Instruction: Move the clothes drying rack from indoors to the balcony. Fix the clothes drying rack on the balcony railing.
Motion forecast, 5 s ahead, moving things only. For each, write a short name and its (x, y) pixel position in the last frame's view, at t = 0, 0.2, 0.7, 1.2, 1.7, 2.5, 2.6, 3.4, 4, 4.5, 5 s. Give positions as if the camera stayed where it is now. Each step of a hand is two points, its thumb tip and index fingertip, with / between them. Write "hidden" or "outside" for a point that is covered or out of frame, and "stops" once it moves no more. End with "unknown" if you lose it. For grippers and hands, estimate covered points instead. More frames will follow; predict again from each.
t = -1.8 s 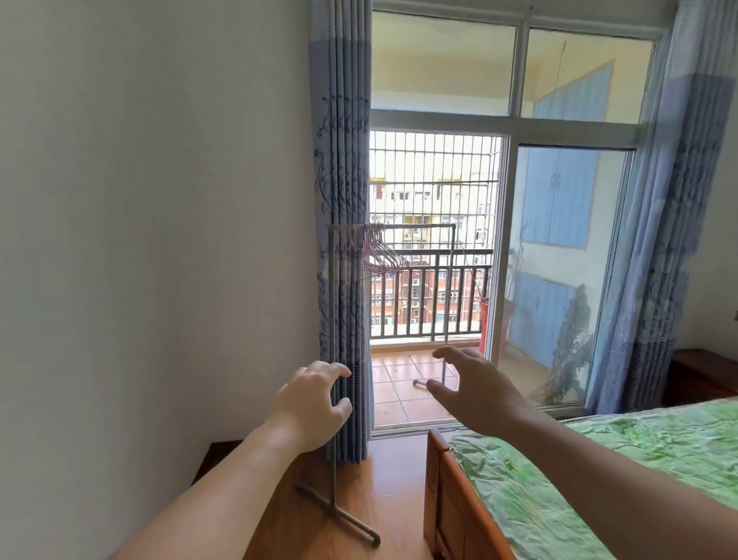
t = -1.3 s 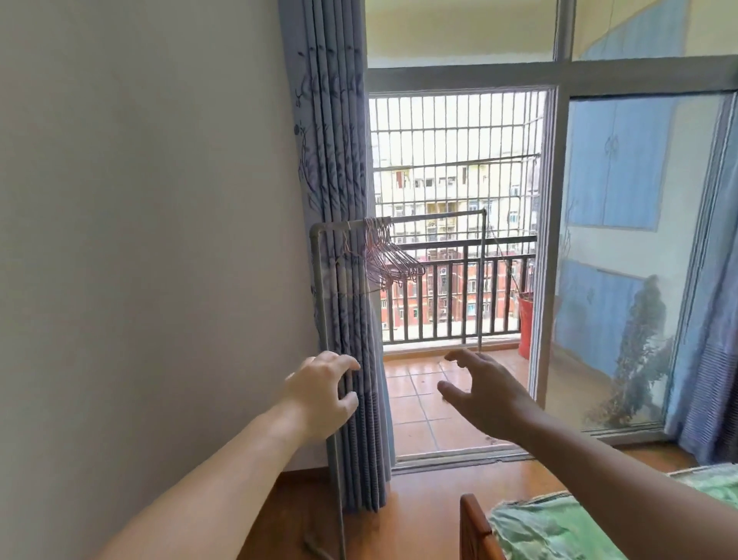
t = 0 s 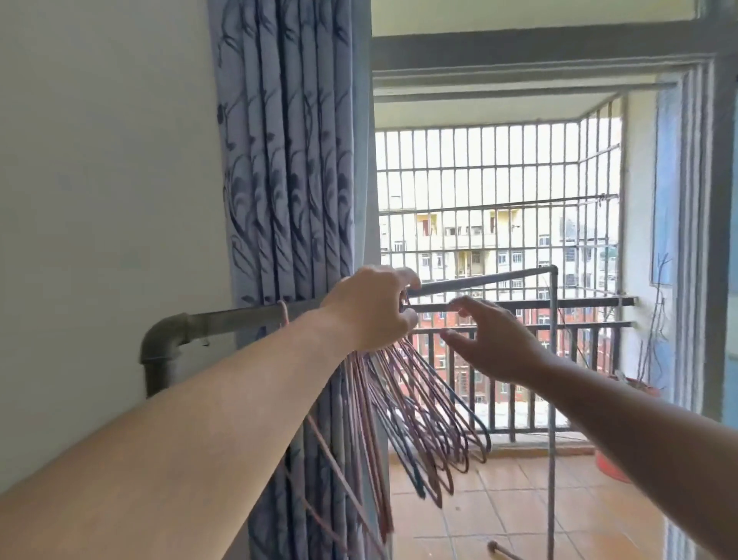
dark metal clothes drying rack: (436, 288) (436, 288) (436, 288) (436, 288) (445, 288) (449, 287) (449, 287) (471, 270) (513, 271) (521, 273) (506, 277)
left hand: (414, 310)/(420, 278) (430, 289)/(432, 265) (441, 290)/(438, 266) (452, 283)/(442, 263) (450, 292)/(442, 286) (449, 288)/(448, 288) (449, 289)/(450, 289) (468, 271)/(466, 271) (501, 271)/(500, 272) (509, 274)/(508, 273) (503, 278)/(504, 277)
right hand: (439, 328)/(446, 300) (445, 316)/(449, 293) (460, 304)/(461, 282) (460, 285)/(458, 264) (451, 282)/(466, 287) (466, 281)/(468, 284) (464, 280)/(471, 284) (489, 268)/(487, 269) (525, 271)/(528, 272) (531, 272)/(535, 276) (517, 273)/(521, 277)

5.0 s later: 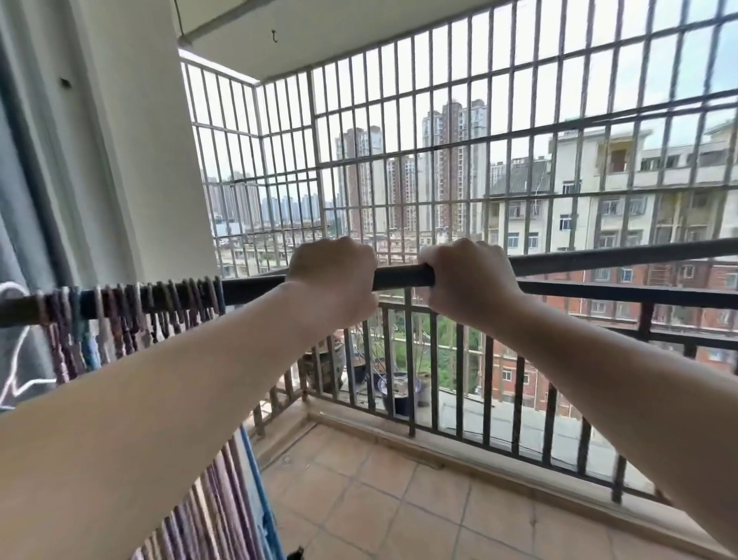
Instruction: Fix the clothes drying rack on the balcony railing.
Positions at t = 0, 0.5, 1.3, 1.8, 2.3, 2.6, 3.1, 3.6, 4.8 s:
dark metal clothes drying rack: (401, 277) (418, 260) (543, 212) (588, 232) (603, 238) (603, 241) (580, 253) (508, 259) (493, 233)
left hand: (359, 284)/(356, 282) (367, 269)/(362, 269) (499, 218)/(495, 212) (544, 236)/(542, 228) (553, 239)/(561, 238) (558, 244)/(560, 239) (554, 250)/(553, 248) (482, 281)/(431, 249) (407, 236)/(407, 239)
right hand: (427, 270)/(433, 281) (449, 254)/(456, 266) (555, 214)/(570, 227) (604, 234)/(612, 245) (625, 240)/(632, 250) (637, 242)/(637, 253) (572, 255)/(576, 267) (518, 253)/(530, 256) (514, 228)/(527, 240)

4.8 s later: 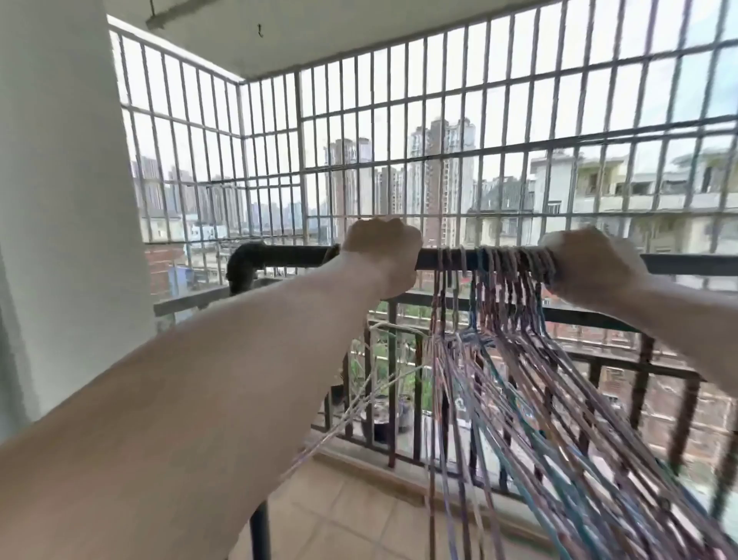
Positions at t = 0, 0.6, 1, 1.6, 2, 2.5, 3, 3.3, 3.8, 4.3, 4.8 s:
dark metal clothes drying rack: (519, 260) (498, 258) (479, 251) (478, 253) (470, 252) (457, 252) (494, 252) (539, 253) (578, 256) (563, 256) (506, 251)
left hand: (401, 257)/(401, 261) (397, 253)/(399, 259) (401, 249)/(400, 253) (411, 257)/(406, 255) (412, 251)/(406, 253) (408, 260)/(413, 247) (462, 265)/(477, 249) (516, 260)/(525, 246) (556, 261)/(561, 249) (536, 252)/(533, 255) (486, 249)/(480, 251)
right hand: (543, 254)/(562, 271) (509, 254)/(514, 262) (488, 252)/(489, 257) (479, 252)/(474, 257) (476, 252)/(469, 253) (468, 259)/(467, 252) (504, 279)/(509, 252) (546, 278)/(554, 249) (583, 269)/(591, 243) (579, 253)/(591, 261) (522, 248)/(526, 255)

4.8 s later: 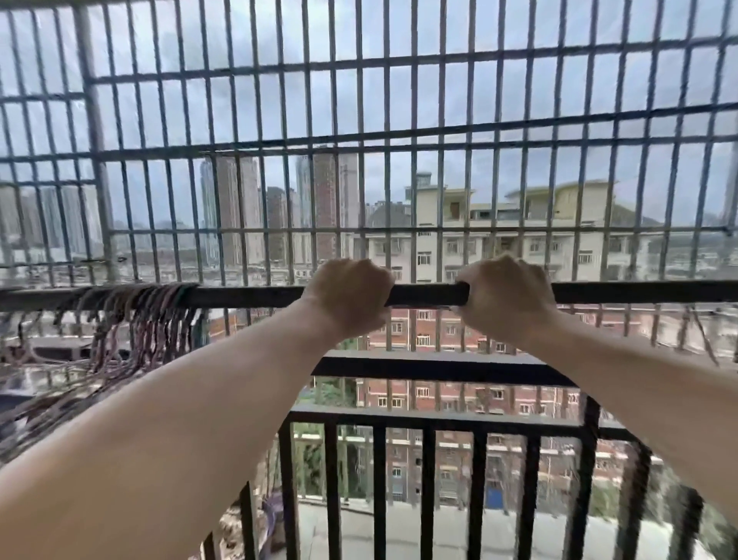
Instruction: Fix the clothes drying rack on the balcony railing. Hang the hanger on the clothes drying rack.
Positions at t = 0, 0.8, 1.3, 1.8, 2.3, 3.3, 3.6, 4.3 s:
dark metal clothes drying rack: (427, 294) (334, 285) (334, 280) (324, 279) (331, 284) (319, 291) (302, 290) (350, 289)
left hand: (383, 291)/(370, 296) (302, 279)/(289, 288) (303, 277)/(290, 286) (297, 273)/(285, 286) (301, 281)/(294, 290) (288, 288)/(279, 301) (271, 284)/(254, 300) (321, 370)/(350, 327)
right hand: (458, 285)/(473, 305) (358, 277)/(370, 291) (359, 273)/(367, 286) (342, 273)/(354, 285) (350, 280)/(367, 291) (360, 294)/(360, 297) (340, 295)/(339, 301) (392, 329)/(399, 271)

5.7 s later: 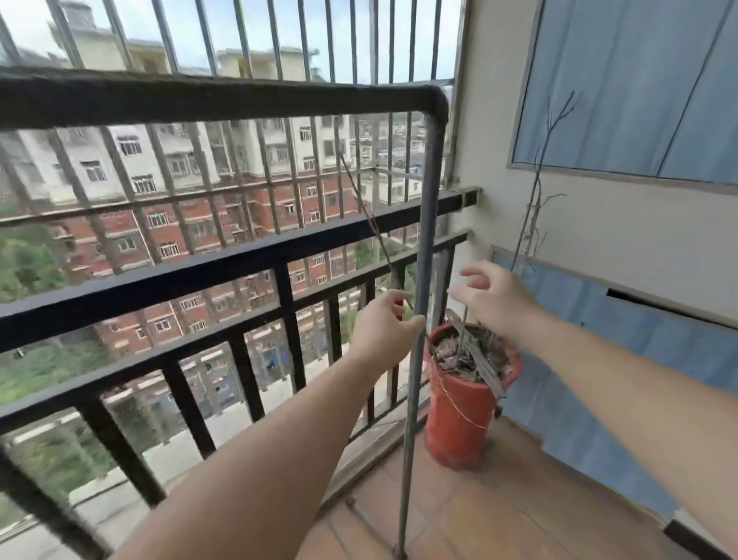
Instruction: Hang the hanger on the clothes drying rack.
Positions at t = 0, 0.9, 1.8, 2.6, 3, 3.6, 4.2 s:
dark metal clothes drying rack: (231, 99) (191, 89) (102, 94) (180, 97) (192, 101) hidden hidden
left hand: (421, 314)/(408, 289) (431, 279)/(421, 280) (432, 274)/(414, 278) (407, 278)/(403, 277) (415, 282)/(407, 280) (423, 323)/(404, 320) outside
right hand: (448, 287)/(455, 271) (421, 257)/(416, 259) (425, 258)/(419, 262) (409, 250)/(408, 251) (417, 258)/(412, 260) (490, 270)/(469, 256) (493, 534)/(468, 512)

